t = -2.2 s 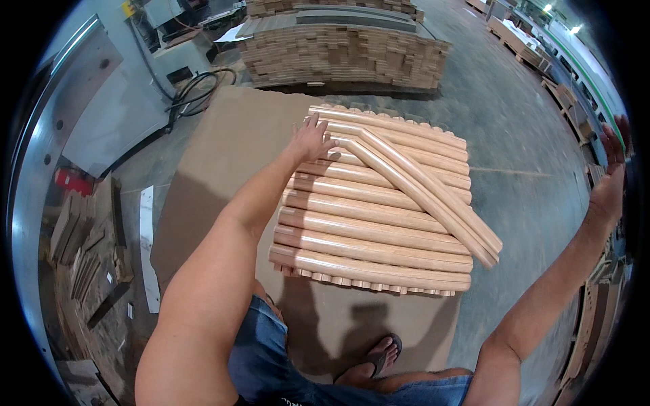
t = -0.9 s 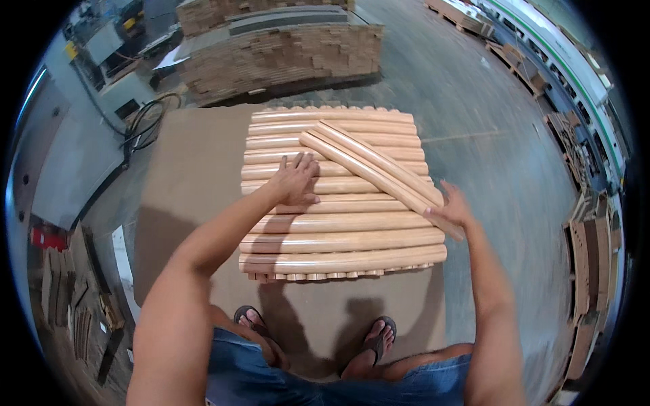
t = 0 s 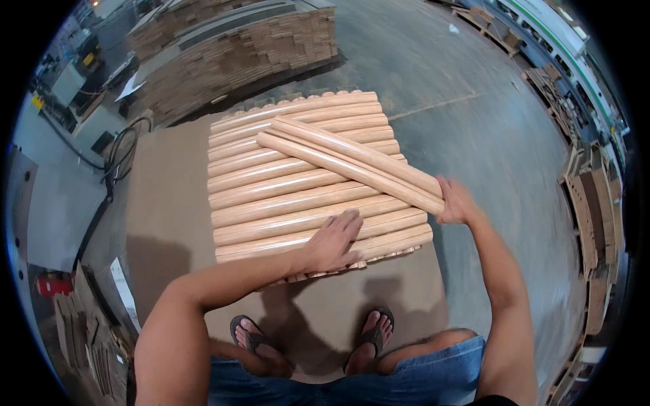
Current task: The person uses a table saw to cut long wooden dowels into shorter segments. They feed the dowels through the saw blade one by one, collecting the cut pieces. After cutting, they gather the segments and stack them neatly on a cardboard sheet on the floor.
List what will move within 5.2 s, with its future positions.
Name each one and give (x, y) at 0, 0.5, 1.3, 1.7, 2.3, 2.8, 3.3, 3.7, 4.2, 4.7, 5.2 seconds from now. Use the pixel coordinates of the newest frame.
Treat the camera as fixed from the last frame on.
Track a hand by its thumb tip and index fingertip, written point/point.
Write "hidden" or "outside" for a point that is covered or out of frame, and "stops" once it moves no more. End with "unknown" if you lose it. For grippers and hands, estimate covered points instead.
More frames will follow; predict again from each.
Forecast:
rounded wooden dowel (paired halves): (353, 171) (355, 178) (360, 189) (356, 176) (361, 178) (360, 177) (351, 177) (359, 178) stops
rounded wooden dowel (paired halves): (362, 153) (364, 150) (375, 169) (380, 162) (398, 157) (389, 161) (384, 159) (387, 161) (388, 164) (386, 165) (382, 168)
left hand: (360, 253)/(359, 218) (367, 188)/(351, 187) (374, 186)/(369, 189) (371, 176)/(361, 173) (366, 172)/(353, 172) (361, 169)/(351, 167) (353, 170)/(342, 166) (359, 173)/(345, 169) (356, 174)/(342, 164) (359, 177)/(349, 164) (355, 168)/(345, 165)
right hand: (441, 220)/(440, 178) (428, 209)/(428, 192) (427, 248)/(421, 222) (403, 249)/(406, 230) (413, 234)/(425, 217) (406, 226)/(416, 210) (386, 231)/(393, 212) (394, 229)/(396, 223) (407, 222)/(416, 210) (410, 226)/(413, 213) (397, 232)/(407, 216)

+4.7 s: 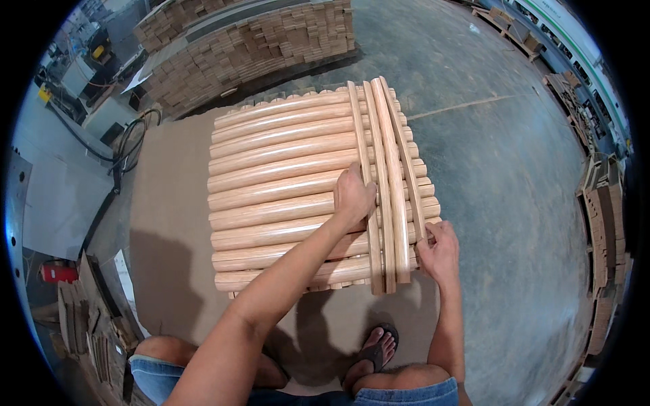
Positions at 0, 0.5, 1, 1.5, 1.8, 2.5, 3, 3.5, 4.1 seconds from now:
rounded wooden dowel (paired halves): (374, 185) (372, 183) (380, 185) (396, 185) stops
rounded wooden dowel (paired halves): (401, 171) (397, 173) (401, 175) (415, 179) stops
left hand: (371, 182)/(361, 168) (367, 172)/(357, 168) (385, 182)/(370, 174) (398, 191)/(386, 178) (376, 188)/(364, 167) (280, 289)/(294, 249) (279, 281)/(307, 265) (255, 243)/(260, 209) (178, 205)/(174, 179)
right hand: (423, 240)/(428, 225) (409, 246)/(422, 229) (409, 252)/(420, 233) (446, 259)/(458, 248) (461, 269)/(454, 259) (466, 276)/(461, 269) (449, 287)/(434, 262) (407, 283)/(388, 271) (403, 276)/(378, 264)

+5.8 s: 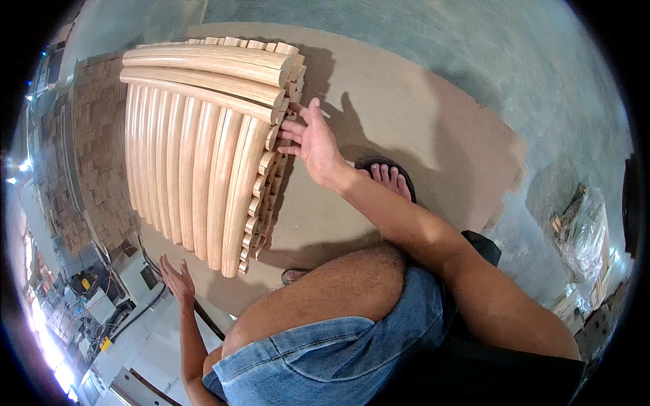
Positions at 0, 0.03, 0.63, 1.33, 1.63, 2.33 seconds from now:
left hand: (181, 261)/(163, 254) (181, 261)/(163, 254) (183, 259)/(164, 253) (175, 252)/(155, 249) (177, 246)/(158, 244) (185, 239)/(166, 238)
right hand: (317, 97)/(290, 107) (317, 97)/(290, 107) (331, 99)/(300, 110) (344, 87)/(319, 95) (340, 86)/(321, 93) (315, 107)/(311, 112)

